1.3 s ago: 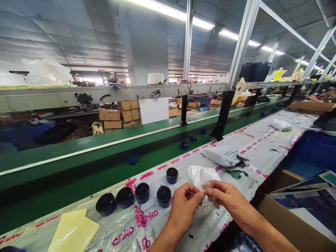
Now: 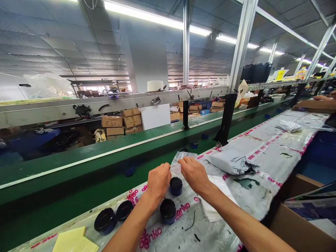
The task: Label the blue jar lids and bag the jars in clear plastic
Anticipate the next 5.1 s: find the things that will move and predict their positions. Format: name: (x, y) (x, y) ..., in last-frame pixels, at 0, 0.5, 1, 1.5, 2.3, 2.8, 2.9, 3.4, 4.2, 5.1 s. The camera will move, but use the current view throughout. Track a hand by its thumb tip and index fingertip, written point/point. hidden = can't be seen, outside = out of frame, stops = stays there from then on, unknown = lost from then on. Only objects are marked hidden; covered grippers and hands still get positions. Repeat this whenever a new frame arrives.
blue jar with black lid: (176, 185) (176, 185) (176, 185) (176, 185) (175, 185) (175, 181) stops
clear plastic bag: (181, 162) (175, 169) (176, 171) (176, 184) (175, 184) (175, 180) stops
left hand: (167, 171)/(169, 172) (168, 176)/(167, 175) (166, 184)/(169, 185) (166, 195)/(170, 195) (173, 194)/(170, 188) (177, 189)/(169, 188) (175, 176)/(166, 187) (173, 178)/(167, 180) (183, 184)/(181, 187) (192, 216)/(186, 220)
right hand: (183, 167)/(179, 168) (180, 171)/(180, 171) (183, 179)/(183, 182) (186, 193)/(184, 196) (182, 191)/(182, 188) (179, 187)/(181, 187) (178, 179)/(182, 187) (179, 171)/(183, 171) (209, 216)/(207, 210) (200, 199)/(198, 201)

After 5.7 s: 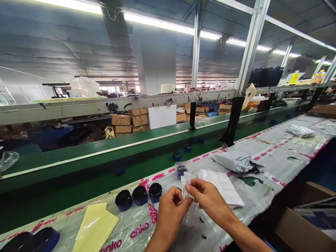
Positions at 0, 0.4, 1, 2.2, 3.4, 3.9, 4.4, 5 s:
clear plastic bag: (189, 196) (180, 207) (180, 212) (182, 213) (185, 203) (186, 222) (182, 236) (187, 212)
left hand: (192, 196)/(180, 203) (178, 193)/(172, 193) (180, 200)/(178, 204) (177, 196)/(172, 204) (179, 201)/(170, 191) (180, 205)/(182, 212) (170, 206)/(169, 214) (167, 193)/(173, 205)
right hand: (185, 186)/(187, 194) (183, 187)/(180, 192) (178, 189)/(177, 197) (182, 188)/(185, 195) (184, 188)/(190, 194) (183, 203)/(193, 206) (187, 212)/(192, 216) (182, 195)/(182, 198)

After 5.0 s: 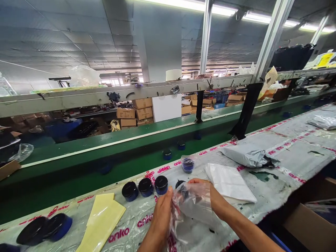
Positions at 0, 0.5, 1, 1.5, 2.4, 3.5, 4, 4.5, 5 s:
blue jar with black lid: (182, 190) (182, 190) (182, 190) (182, 194) (186, 192) (185, 195) (190, 200) (189, 193) (189, 192)
clear plastic bag: (193, 206) (188, 196) (186, 197) (187, 199) (191, 195) (188, 198) (192, 201) (191, 192) (189, 191)
clear plastic bag: hidden hidden hidden hidden hidden (176, 217) (180, 225) (184, 204) (170, 200)
left hand: (173, 188)/(179, 199) (173, 188)/(177, 200) (172, 193)/(176, 197) (173, 201)/(178, 199) (184, 194)/(180, 199) (180, 195)/(185, 194) (181, 194)/(187, 194) (189, 188)/(190, 191) (169, 178)/(171, 184)
right hand: (188, 189)/(188, 192) (190, 181)/(189, 186) (190, 184)/(189, 189) (191, 189)/(189, 193) (189, 184)/(189, 186) (191, 187)/(192, 191) (185, 185)/(187, 189) (196, 182)/(191, 173) (188, 185)/(186, 187)

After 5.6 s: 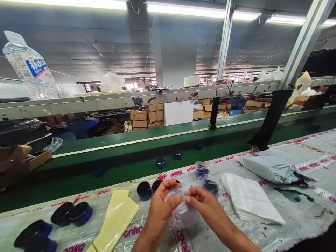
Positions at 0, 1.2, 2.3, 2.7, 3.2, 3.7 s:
blue jar with black lid: (175, 186) (175, 186) (175, 186) (174, 187) (179, 191) (179, 196)
clear plastic bag: (181, 210) (174, 229) (175, 194) (174, 188) (180, 191) (180, 198)
left hand: (180, 194)/(176, 184) (166, 210)/(162, 215) (169, 181)/(171, 184) (168, 178)/(168, 182) (177, 182)/(174, 181) (176, 183)/(175, 187)
right hand: (185, 198)/(185, 197) (178, 199)/(176, 206) (181, 186)/(181, 190) (184, 185)/(180, 188) (187, 186)/(184, 186) (189, 181)/(186, 183)

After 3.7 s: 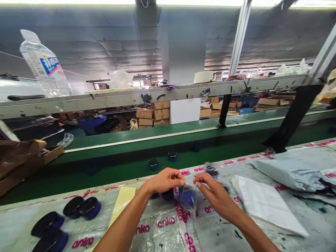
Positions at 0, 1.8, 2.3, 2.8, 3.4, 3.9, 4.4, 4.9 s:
blue jar with black lid: (187, 198) (200, 178) stops
blue jar with black lid: (92, 168) (125, 168) (181, 170) (180, 174) stops
clear plastic bag: (187, 200) (199, 177) stops
left hand: (185, 184)/(183, 188) (130, 174)/(126, 160) (181, 176)/(181, 163) (187, 178)/(184, 166) (197, 235)/(202, 220) (200, 241)/(209, 226) outside/(266, 234) (267, 245)/(269, 232)
right hand: (198, 183)/(194, 184) (211, 173)/(207, 174) (244, 198)/(236, 197) (271, 218)/(262, 208) (269, 218)/(257, 211) (272, 213)/(265, 216) (265, 213)/(266, 216) (284, 202)/(277, 207)

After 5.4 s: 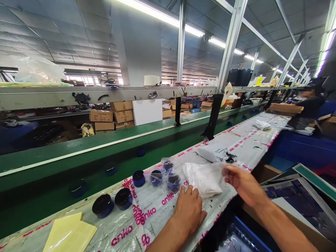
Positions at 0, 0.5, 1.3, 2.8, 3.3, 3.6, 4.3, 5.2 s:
blue jar with black lid: (123, 199) (123, 199) (123, 199) (132, 209) (146, 203) (153, 194) stops
clear plastic bag: (209, 176) (192, 180) (124, 182) (132, 206) (146, 201) (154, 190) (152, 192) (152, 192)
clear plastic bag: hidden hidden hidden hidden hidden hidden (200, 179) (236, 178)
left hand: (209, 213)/(202, 199) (196, 198)/(189, 188) (104, 192)/(107, 191) (117, 213)/(120, 219) (130, 203)/(133, 208) (146, 186)/(148, 192) (195, 210)/(195, 197) (199, 200)/(198, 184)
right hand: (226, 166)/(224, 167) (201, 178)/(199, 178) (130, 178)/(128, 181) (137, 198)/(136, 202) (155, 187)/(150, 187) (173, 177)/(169, 174) (202, 188)/(201, 191) (244, 163)/(243, 163)

